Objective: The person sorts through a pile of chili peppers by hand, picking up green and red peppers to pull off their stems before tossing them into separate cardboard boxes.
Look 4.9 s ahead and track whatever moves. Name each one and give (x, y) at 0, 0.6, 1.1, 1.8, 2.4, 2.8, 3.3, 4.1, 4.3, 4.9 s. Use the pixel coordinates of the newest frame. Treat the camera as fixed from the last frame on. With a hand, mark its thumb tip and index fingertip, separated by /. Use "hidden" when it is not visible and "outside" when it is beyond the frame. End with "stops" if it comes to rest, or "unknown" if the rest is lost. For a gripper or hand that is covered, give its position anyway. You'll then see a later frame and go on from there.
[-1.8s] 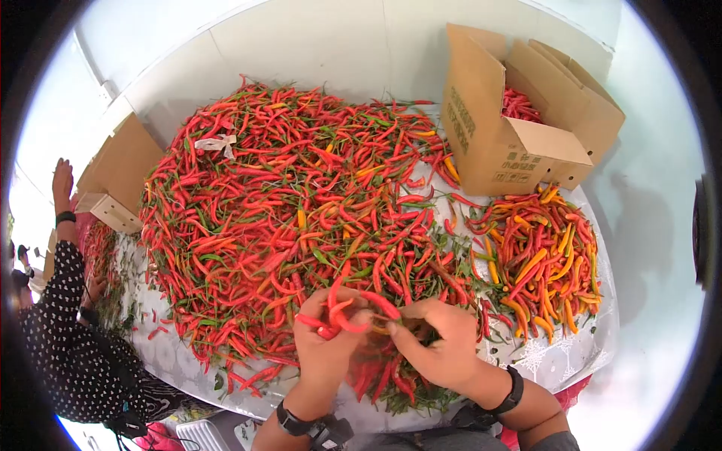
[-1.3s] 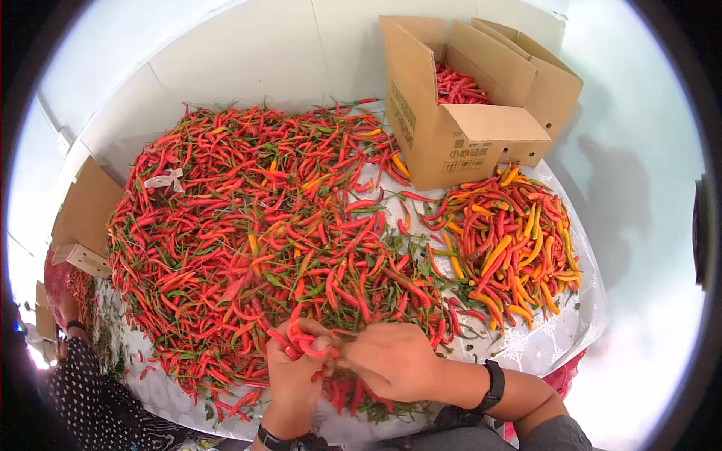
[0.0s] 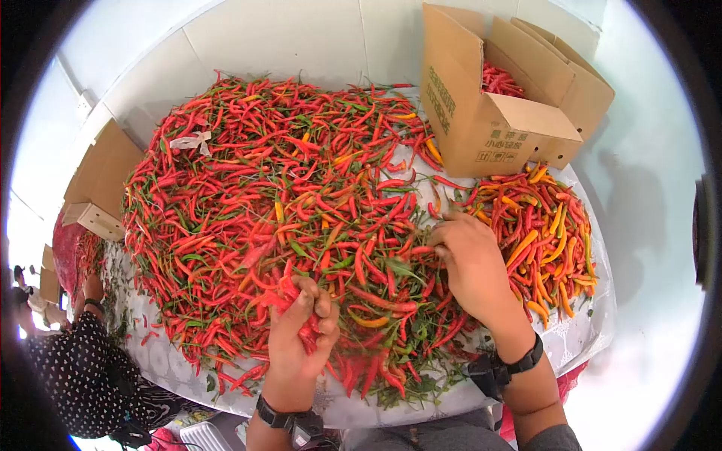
bunch of red chili peppers: (293, 307) (312, 317) (302, 309) (309, 303) (320, 310) (321, 309) (312, 309) (279, 299) (280, 299) (289, 304)
short red chili pepper: hidden hidden hidden hidden (375, 277) (351, 305) hidden hidden hidden hidden
left hand: (306, 292)/(311, 290) (348, 311)/(340, 297) (315, 305)/(319, 294) (331, 297)/(321, 291) (352, 308)/(342, 289) (351, 312)/(341, 296) (338, 317)/(336, 304) (305, 291)/(294, 283) (309, 291)/(296, 284) (321, 305)/(313, 286)
right hand: (447, 250)/(439, 238) (381, 323)/(377, 309) (392, 349)/(390, 346) (431, 261)/(435, 250) (394, 298)/(392, 281) (372, 324)/(375, 312) (395, 316)/(390, 309) (403, 320)/(388, 311) (399, 326)/(380, 317) (406, 286)/(408, 276)

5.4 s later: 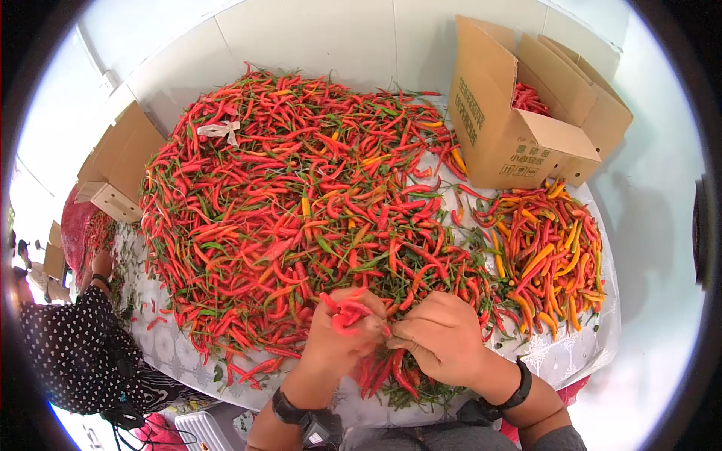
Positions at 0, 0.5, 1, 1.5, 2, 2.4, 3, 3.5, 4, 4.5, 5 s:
bunch of red chili peppers: (346, 313) (347, 316) (353, 327) (313, 296) (327, 299) (348, 313) (318, 291) (344, 305) (356, 309) (361, 316) (327, 299)
slender red chili pepper: hidden hidden hidden hidden (382, 237) (370, 309) hidden hidden hidden hidden hidden
left hand: (380, 324)/(373, 313) (382, 315)/(369, 310) (379, 313)/(366, 309) (332, 281)/(330, 273) (355, 296)/(348, 281) (389, 311)/(378, 299) (331, 285)/(331, 276) (363, 302)/(363, 289) (373, 311)/(380, 304) (387, 327)/(384, 319) (329, 285)/(334, 281)
right hand: (394, 342)/(399, 334) (395, 336)/(420, 335) (401, 323)/(420, 331) (431, 277)/(433, 271) (411, 258)/(418, 248) (407, 325)/(410, 319) (431, 311)/(445, 301) (407, 315)/(417, 297) (401, 326)/(405, 316) (400, 349)/(407, 339) (453, 276)/(463, 267)

